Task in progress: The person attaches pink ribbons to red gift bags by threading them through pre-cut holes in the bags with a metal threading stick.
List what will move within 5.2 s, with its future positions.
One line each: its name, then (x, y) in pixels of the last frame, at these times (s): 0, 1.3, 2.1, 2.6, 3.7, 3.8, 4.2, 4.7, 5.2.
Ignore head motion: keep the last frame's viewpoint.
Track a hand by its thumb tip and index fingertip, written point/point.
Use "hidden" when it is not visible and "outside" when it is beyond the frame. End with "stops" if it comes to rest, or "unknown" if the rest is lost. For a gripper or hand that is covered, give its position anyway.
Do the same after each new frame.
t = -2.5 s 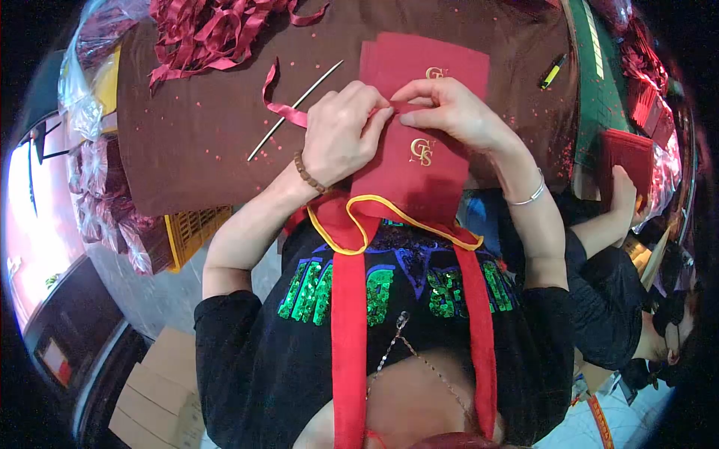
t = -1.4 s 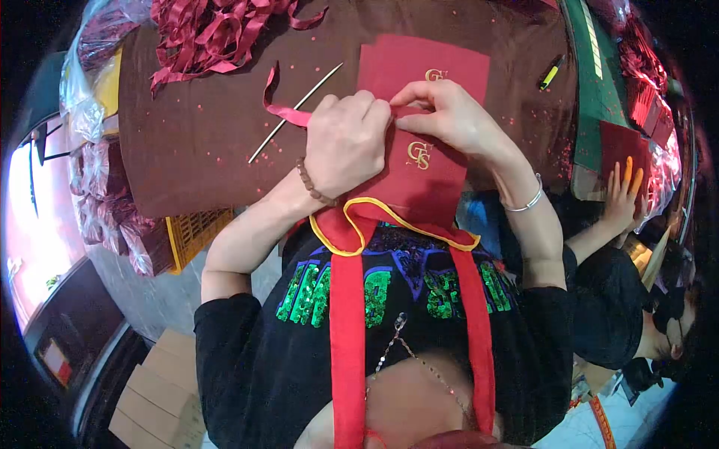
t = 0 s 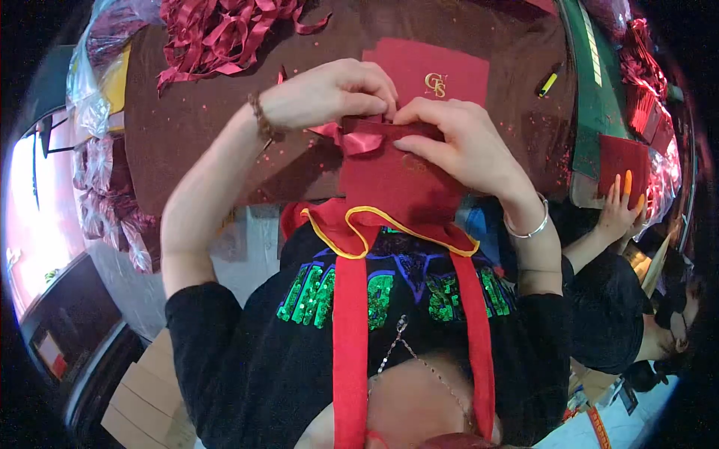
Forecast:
red gift bag with gold logo: (402, 174) (399, 162) (403, 166) (401, 149) (413, 163) (413, 165) (413, 160) stops
pink satin ribbon: (351, 138) (362, 124) (377, 112) (313, 110) (355, 99) (352, 102) (372, 86) (355, 100) (349, 103)
left hand: (384, 100)/(385, 99) (363, 64)/(365, 61) (366, 119)/(370, 95) (243, 180)/(261, 101) (429, 129)/(415, 123) (430, 130)/(420, 123) (422, 125)/(427, 114) (421, 122)/(429, 114) (424, 123)/(422, 118)
right hand: (407, 143)/(403, 119) (400, 136)/(400, 116) (453, 155)/(456, 134) (448, 132)/(454, 119) (441, 135)/(440, 119) (441, 136)/(438, 121) (443, 129)/(438, 115) (440, 133)/(434, 116) (437, 135)/(432, 118)

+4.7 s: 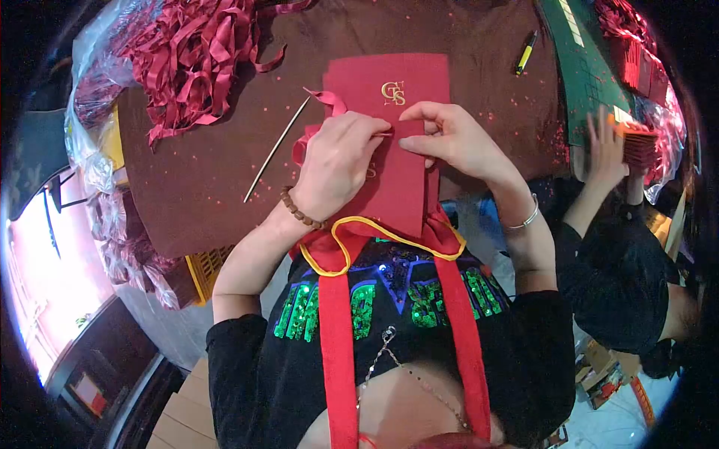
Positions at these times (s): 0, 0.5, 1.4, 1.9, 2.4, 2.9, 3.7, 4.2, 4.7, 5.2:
pink satin ribbon: (308, 135) (306, 137) (306, 135) (308, 138) (309, 137) (303, 140) (302, 145) (299, 147) (305, 144) (307, 144)
left hand: (378, 140)/(383, 130) (383, 138)/(380, 134) (382, 137)/(380, 130) (385, 137)/(377, 135) (383, 141)/(385, 136) (371, 146)/(375, 134) (373, 144)/(371, 138) (381, 143)/(372, 136) (388, 141)/(381, 133) (390, 141)/(382, 135)
right hand: (403, 144)/(397, 127) (400, 147)/(395, 129) (405, 136)/(396, 125) (404, 137)/(393, 127) (407, 135)/(400, 128) (404, 135)/(399, 118) (404, 139)/(404, 134) stops

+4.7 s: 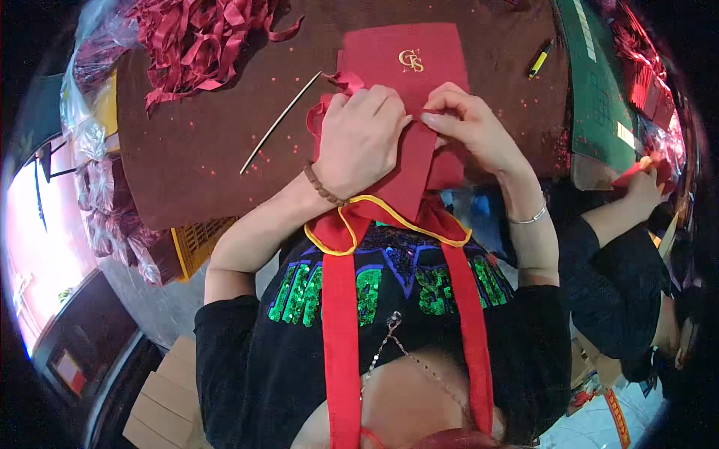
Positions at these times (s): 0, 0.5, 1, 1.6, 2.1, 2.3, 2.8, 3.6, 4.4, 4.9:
red gift bag with gold logo: (382, 162) (382, 160) (378, 159) (377, 153) (382, 148) (389, 144) (415, 134) (409, 133) (404, 120) (322, 88)
pink satin ribbon: (317, 116) (319, 116) (314, 113) (313, 109) (334, 99) (344, 94) (368, 90) (372, 88) (354, 86) (269, 57)
red gift bag with gold logo: hidden hidden hidden hidden hidden hidden hidden hidden (404, 180) (435, 121)
left hand: (404, 122)/(398, 114) (405, 123)/(398, 116) (402, 124)/(395, 117) (401, 113)/(394, 108) (358, 70)/(361, 71) (318, 66)/(328, 67) (346, 110)/(338, 101) (358, 121)/(353, 102) (363, 103)/(352, 89) (261, 88)/(280, 60)
right hand: (426, 119)/(425, 121) (428, 127)/(422, 119) (420, 129)/(417, 116) (424, 121)/(418, 109) (439, 112)/(433, 98) (444, 110)/(439, 96) (461, 96)/(461, 89) (464, 109)/(462, 100) (443, 186)/(454, 155) (481, 171)/(494, 126)

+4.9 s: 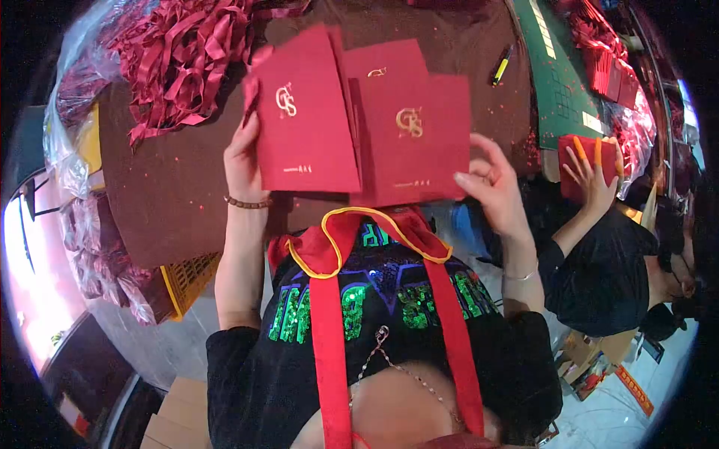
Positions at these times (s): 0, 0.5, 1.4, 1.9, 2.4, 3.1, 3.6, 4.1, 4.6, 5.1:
red gift bag with gold logo: (303, 118) (339, 108) (331, 145) (340, 163) (359, 215) (331, 255) (335, 286) (340, 278) (339, 249) (342, 256)
pink satin ribbon: (252, 90) (285, 78) (286, 118) (295, 133) (319, 187) (270, 243) (311, 247) (304, 247) (281, 235) (290, 241)
red gift bag with gold logo: (411, 139) (414, 95) (382, 101) (363, 100) (377, 133) stops
stack of red gift bags: (380, 70) (380, 70) (363, 102) (353, 122) (360, 153) stops
left hand: (247, 121)/(262, 93) (284, 95)/(291, 75) (286, 131)/(288, 118) (292, 149)/(293, 135) (316, 201)/(315, 184) (232, 209)/(232, 183) (324, 262)/(326, 251) (335, 260)/(337, 251) (337, 211)/(338, 204) (341, 231)/(342, 226)
right hand: (457, 179)/(464, 137) (422, 77)/(434, 58) outside (381, 142)/(385, 107) (407, 191)/(408, 171) (361, 219)/(357, 218) (359, 265)/(351, 245) (366, 258)/(357, 239) (365, 229)/(363, 213) (374, 221)/(370, 217)

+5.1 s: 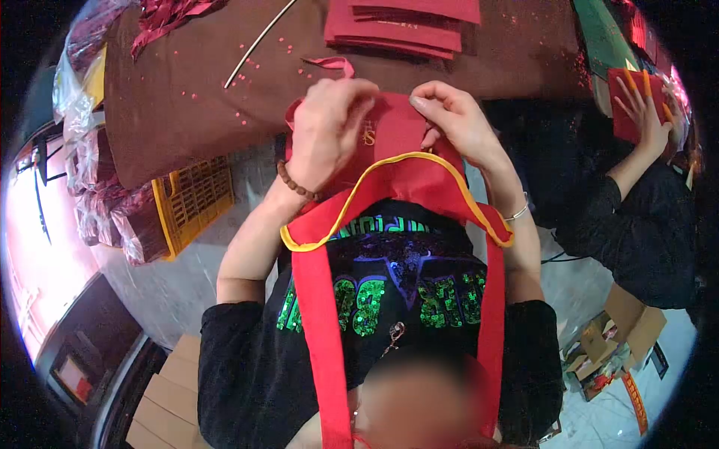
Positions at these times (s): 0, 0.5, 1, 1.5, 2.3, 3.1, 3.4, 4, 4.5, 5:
pink satin ribbon: (297, 109) (298, 109) (302, 104) (309, 111) (313, 105) (324, 94) (323, 107) (316, 106) (309, 113) (307, 109)
left hand: (369, 99)/(370, 91) (382, 107)/(381, 99) (384, 110)/(383, 104) (385, 121)/(387, 115) (387, 117)/(386, 107) (405, 113)/(389, 118) (409, 111)/(392, 117) (394, 116)/(383, 119) (393, 116)/(385, 114) (396, 112)/(386, 110)
right hand: (414, 100)/(407, 101) (405, 100)/(399, 95) (402, 114)/(400, 98) (405, 120)/(400, 104) (410, 123)/(411, 105) (414, 122)/(419, 104) (423, 120)/(421, 102) (423, 100)/(407, 98) stops

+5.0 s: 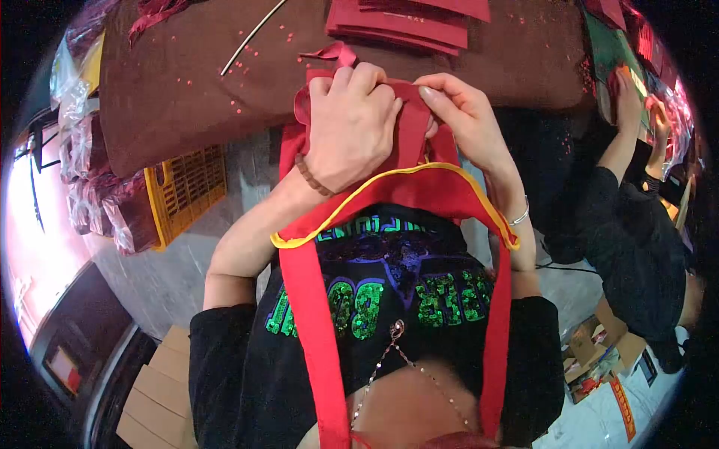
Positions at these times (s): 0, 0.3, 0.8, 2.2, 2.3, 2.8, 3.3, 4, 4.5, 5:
red gift bag with gold logo: (366, 131) (368, 129) (368, 130) (362, 107) (349, 111) (347, 111) (341, 115) (355, 109) (352, 109) (353, 122)
pink satin ribbon: (303, 99) (305, 98) (346, 58) (325, 60) (320, 61) (296, 62) (296, 59) (295, 70) (372, 113) hidden
left hand: (395, 105)/(385, 102) (394, 111)/(388, 108) (337, 67)/(341, 53) (289, 37)/(305, 36) (287, 30)/(305, 30) (247, 19)/(262, 18) (251, 15)/(264, 14) (197, 49)/(216, 33) (386, 180)/(393, 169) (360, 113)/(361, 102)
right hand: (420, 96)/(407, 91) (417, 115)/(413, 94) (424, 112)/(420, 94) (420, 88)/(408, 86) (409, 99)/(395, 94) (411, 101)/(394, 92) (399, 129)/(384, 111) (404, 123)/(393, 108) (401, 125)/(387, 111) (399, 138)/(386, 109)

